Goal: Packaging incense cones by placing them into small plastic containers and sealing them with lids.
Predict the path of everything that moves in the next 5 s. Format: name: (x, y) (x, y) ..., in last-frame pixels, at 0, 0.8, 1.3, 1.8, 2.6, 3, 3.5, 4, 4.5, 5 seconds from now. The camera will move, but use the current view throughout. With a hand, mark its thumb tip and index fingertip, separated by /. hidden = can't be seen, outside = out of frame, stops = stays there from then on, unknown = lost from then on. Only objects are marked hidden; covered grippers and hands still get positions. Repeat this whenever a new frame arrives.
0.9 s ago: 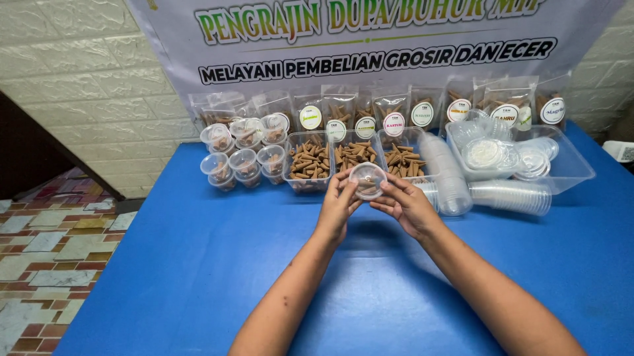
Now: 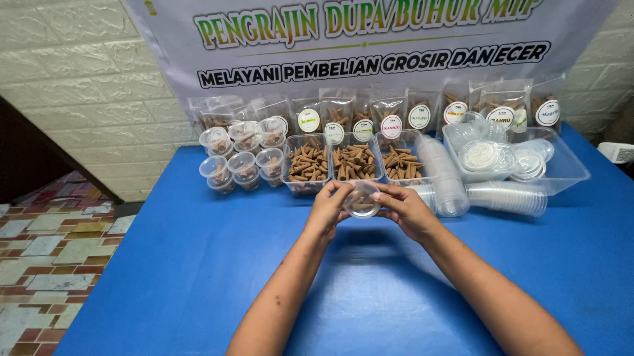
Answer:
lidded clear cup of incense cones: (362, 199) (356, 201) (370, 186) (378, 192) (380, 186) (355, 177) (278, 142) (271, 146) stops
left hand: (353, 185)/(350, 189) (350, 180)/(351, 187) (364, 186)/(358, 175) (376, 197)/(368, 177) (381, 195)/(369, 174) (354, 181)/(336, 173) (267, 161)/(263, 142) (263, 168)/(257, 147) stops
right hand: (373, 196)/(369, 182) (367, 199)/(364, 184) (386, 182)/(382, 181) (389, 177)/(387, 183) (402, 176)/(386, 178) (385, 182)/(371, 172) (306, 137)/(293, 139) (295, 134)/(281, 141) stops

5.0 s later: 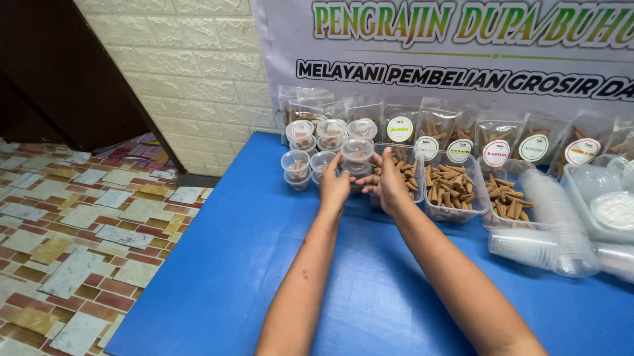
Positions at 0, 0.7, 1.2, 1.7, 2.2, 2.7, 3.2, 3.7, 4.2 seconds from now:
empty clear plastic cup: hidden hidden hidden (507, 245) (470, 243) (481, 204) (484, 207) (491, 206) (490, 206)
short stack of clear plastic cups: (522, 246) (522, 246) (523, 248) (535, 252) (544, 254) (556, 260) (571, 264) (588, 274) (588, 274)
left hand: (346, 174)/(341, 151) (433, 204)/(430, 169) (511, 275)/(513, 230) (501, 260)/(513, 229) (461, 259)/(471, 227) (497, 220)/(471, 187) (497, 224)/(475, 192) (503, 223)/(480, 189) (504, 224)/(481, 190)
right hand: (388, 146)/(369, 151) (468, 187)/(465, 171) (530, 268)/(534, 234) (524, 267)/(533, 238) (526, 265)/(534, 236) (525, 265)/(532, 238) (521, 265)/(526, 239) (529, 202)/(514, 213) (520, 192)/(510, 224)

